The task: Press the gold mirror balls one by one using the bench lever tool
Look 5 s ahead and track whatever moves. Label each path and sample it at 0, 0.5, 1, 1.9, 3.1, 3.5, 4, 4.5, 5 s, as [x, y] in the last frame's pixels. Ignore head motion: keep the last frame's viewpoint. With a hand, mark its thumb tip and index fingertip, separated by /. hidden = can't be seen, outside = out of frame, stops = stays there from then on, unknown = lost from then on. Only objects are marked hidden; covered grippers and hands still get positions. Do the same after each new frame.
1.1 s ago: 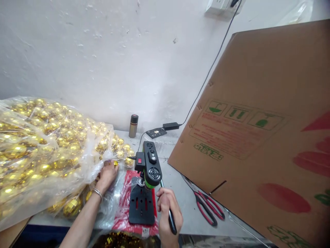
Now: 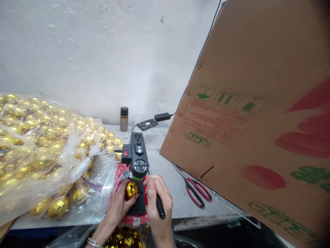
black-handled press lever: [159, 204] [158, 212] [156, 210] [149, 212] hidden [160, 206] [162, 200] stops
gold mirror ball: hidden hidden hidden hidden hidden [122, 172] [121, 186] [124, 187] [132, 193]
left hand: [135, 192]/[132, 181] [137, 194]/[135, 184] stops
right hand: [152, 181]/[144, 192] [151, 188]/[144, 197] [151, 195]/[143, 203] [148, 197]/[141, 204] unknown

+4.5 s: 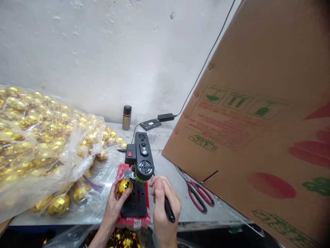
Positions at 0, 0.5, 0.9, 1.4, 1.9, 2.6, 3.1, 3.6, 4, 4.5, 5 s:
black-handled press lever: [168, 207] [167, 208] [167, 210] [166, 211] [160, 219] [160, 218] [159, 218] [152, 217] [164, 211] [161, 210] [167, 208]
gold mirror ball: [125, 187] [133, 193] [134, 194] [136, 192] [136, 193] [137, 193] [137, 192] [137, 192] [133, 216] hidden hidden
gold mirror ball: hidden hidden hidden hidden hidden [101, 155] [101, 155] [101, 155] [101, 155] [103, 155] [115, 174]
left hand: [127, 187]/[123, 180] [136, 198]/[131, 185] [135, 201]/[132, 186] [139, 198]/[136, 184] [139, 200]/[137, 186] [139, 198]/[137, 186] [139, 198]/[137, 185] [140, 199]/[138, 184] [134, 220]/[132, 198] [111, 156]/[110, 153] [117, 168]/[115, 164]
right hand: [158, 181]/[150, 194] [158, 183]/[149, 196] [158, 184]/[149, 197] [158, 184]/[149, 194] [155, 196]/[147, 205] [156, 198]/[146, 206] [156, 197]/[146, 205] [152, 200]/[144, 206] [156, 186]/[147, 194] [156, 188]/[146, 198] [159, 180]/[150, 195]

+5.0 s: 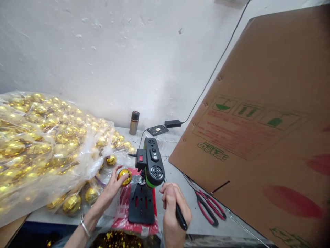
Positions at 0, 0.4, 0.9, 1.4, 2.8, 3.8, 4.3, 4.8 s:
black-handled press lever: [179, 214] [178, 218] [177, 220] [170, 228] [164, 226] [173, 219] [178, 209] [177, 214]
gold mirror ball: [124, 177] [140, 197] [143, 199] [143, 198] [143, 198] hidden hidden hidden
gold mirror ball: [111, 160] [111, 160] [111, 160] [111, 160] [111, 160] [115, 159] [130, 187] [142, 196]
left hand: [126, 172]/[123, 167] [142, 203]/[137, 188] [145, 204]/[142, 191] [146, 204]/[142, 193] [147, 203]/[143, 190] [119, 157]/[116, 156] [132, 183]/[130, 179] [143, 201]/[139, 187]
right hand: [170, 186]/[161, 201] [169, 189]/[161, 202] [169, 190]/[161, 200] [166, 203]/[156, 209] [163, 205]/[153, 211] [165, 195]/[158, 204] [169, 183]/[162, 199] [169, 187]/[162, 202]

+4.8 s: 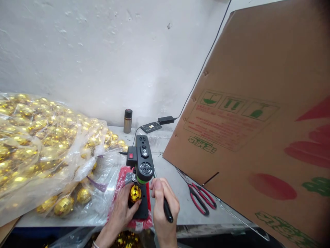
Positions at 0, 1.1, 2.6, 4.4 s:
black-handled press lever: [166, 207] [160, 218] [163, 202] [163, 202]
clear plastic bag of gold balls: [51, 151] [51, 151] [51, 151] [9, 161]
left hand: [137, 198]/[134, 184] [140, 200]/[138, 191] [80, 209]/[69, 200] [78, 199]/[81, 199]
right hand: [158, 182]/[151, 197] [154, 199]/[146, 206] [144, 200]/[146, 189] unknown

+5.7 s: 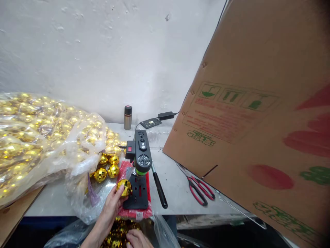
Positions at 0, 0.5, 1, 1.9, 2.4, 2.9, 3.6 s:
black-handled press lever: [160, 191] [160, 191] [160, 191] [157, 190] [158, 192] [157, 197] [154, 208]
gold mirror ball: [124, 188] [133, 185] [137, 187] [139, 190] [139, 190] [139, 189] [138, 187]
left hand: [123, 183]/[126, 184] [135, 189]/[132, 177] [139, 192]/[138, 180] [140, 196]/[139, 185] [140, 196]/[139, 186] [140, 195]/[139, 185] [141, 192]/[140, 180]

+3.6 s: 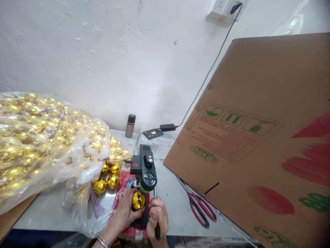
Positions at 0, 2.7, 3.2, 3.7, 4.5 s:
black-handled press lever: [157, 227] [163, 206] [163, 206] [163, 206] [164, 230]
gold mirror ball: [113, 182] [115, 211] [132, 197] [137, 200] [138, 201]
left hand: [140, 206]/[139, 193] [115, 209]/[116, 200] [135, 200]/[130, 189] [137, 206]/[137, 192] [140, 208]/[139, 194]

